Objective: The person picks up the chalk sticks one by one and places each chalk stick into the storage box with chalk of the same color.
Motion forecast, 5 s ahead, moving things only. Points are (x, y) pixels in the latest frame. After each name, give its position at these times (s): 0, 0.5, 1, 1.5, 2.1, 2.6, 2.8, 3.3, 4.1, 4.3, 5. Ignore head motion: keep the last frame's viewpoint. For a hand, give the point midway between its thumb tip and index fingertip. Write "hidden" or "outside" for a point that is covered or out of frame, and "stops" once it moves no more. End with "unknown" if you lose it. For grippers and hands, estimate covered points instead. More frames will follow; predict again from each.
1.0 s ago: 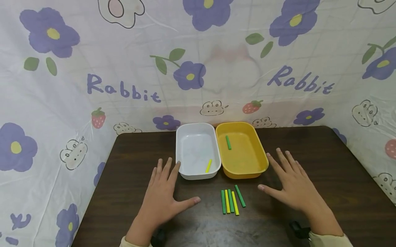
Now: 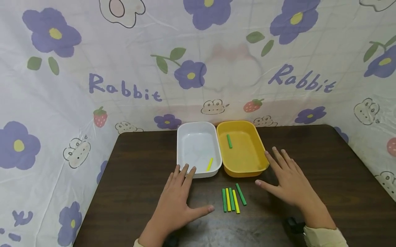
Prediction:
left hand: (206, 179) (215, 183) (220, 187) (225, 191) (231, 191) (236, 191) (237, 192) (239, 190) (241, 188) stops

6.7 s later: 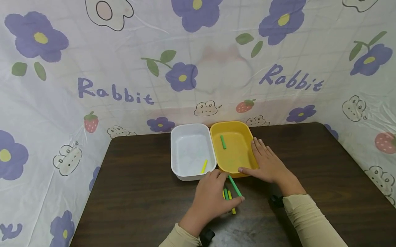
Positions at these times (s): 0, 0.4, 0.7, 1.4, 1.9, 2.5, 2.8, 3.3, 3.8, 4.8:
green chalk stick: (235, 186) (234, 182) (233, 179) (231, 172) (229, 167) (226, 161) (226, 161) (244, 151) stops
left hand: (236, 181) (235, 177) (233, 173) (233, 167) (231, 163) (228, 157) (227, 156) (228, 157) (227, 163) (235, 187)

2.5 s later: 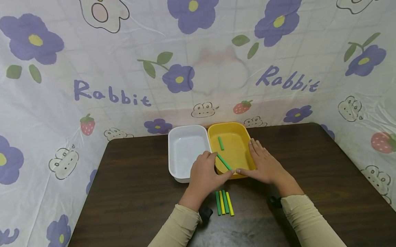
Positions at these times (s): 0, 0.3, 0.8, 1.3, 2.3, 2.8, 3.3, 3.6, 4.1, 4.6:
green chalk stick: (224, 163) (224, 162) (242, 152) stops
green chalk stick: (225, 202) (225, 202) (225, 202) (225, 202) (225, 202) (225, 202) (225, 202) (225, 202) (226, 196) (227, 190)
left hand: (226, 159) (225, 157) (225, 158) (225, 164) (233, 189) (230, 193) (229, 194) (228, 194) (228, 190) (229, 185)

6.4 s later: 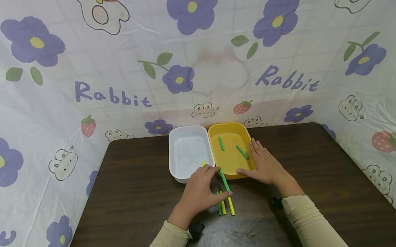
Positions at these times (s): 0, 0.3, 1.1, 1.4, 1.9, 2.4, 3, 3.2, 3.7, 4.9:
green chalk stick: (225, 180) (225, 179) (224, 173) (224, 172) (224, 168) (223, 167) (223, 163) (223, 163) (239, 162) (239, 162)
left hand: (227, 175) (227, 174) (226, 169) (226, 168) (226, 163) (226, 162) (225, 159) (225, 158) (226, 158) (229, 173)

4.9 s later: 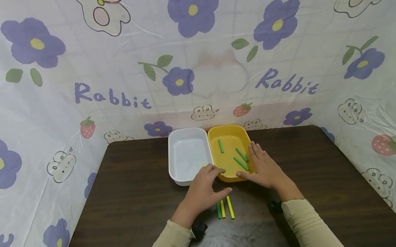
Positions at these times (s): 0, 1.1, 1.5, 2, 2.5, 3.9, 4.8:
green chalk stick: (219, 209) (219, 209) (219, 209) (219, 209) (218, 207) (220, 193) (224, 184)
left hand: (229, 175) (222, 189) (221, 192) (221, 197) (221, 199) (223, 186) (227, 179)

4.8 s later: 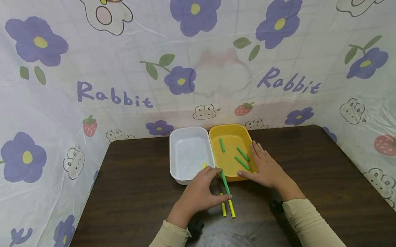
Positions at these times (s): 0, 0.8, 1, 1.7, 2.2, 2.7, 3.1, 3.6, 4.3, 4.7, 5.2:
green chalk stick: (225, 183) (227, 179) (226, 177) (224, 171) (223, 169) (224, 169) (224, 169) (223, 168) (233, 168) stops
left hand: (228, 178) (229, 174) (229, 172) (226, 167) (226, 165) (226, 165) (226, 163) (225, 163) (226, 164) (222, 165) (209, 163)

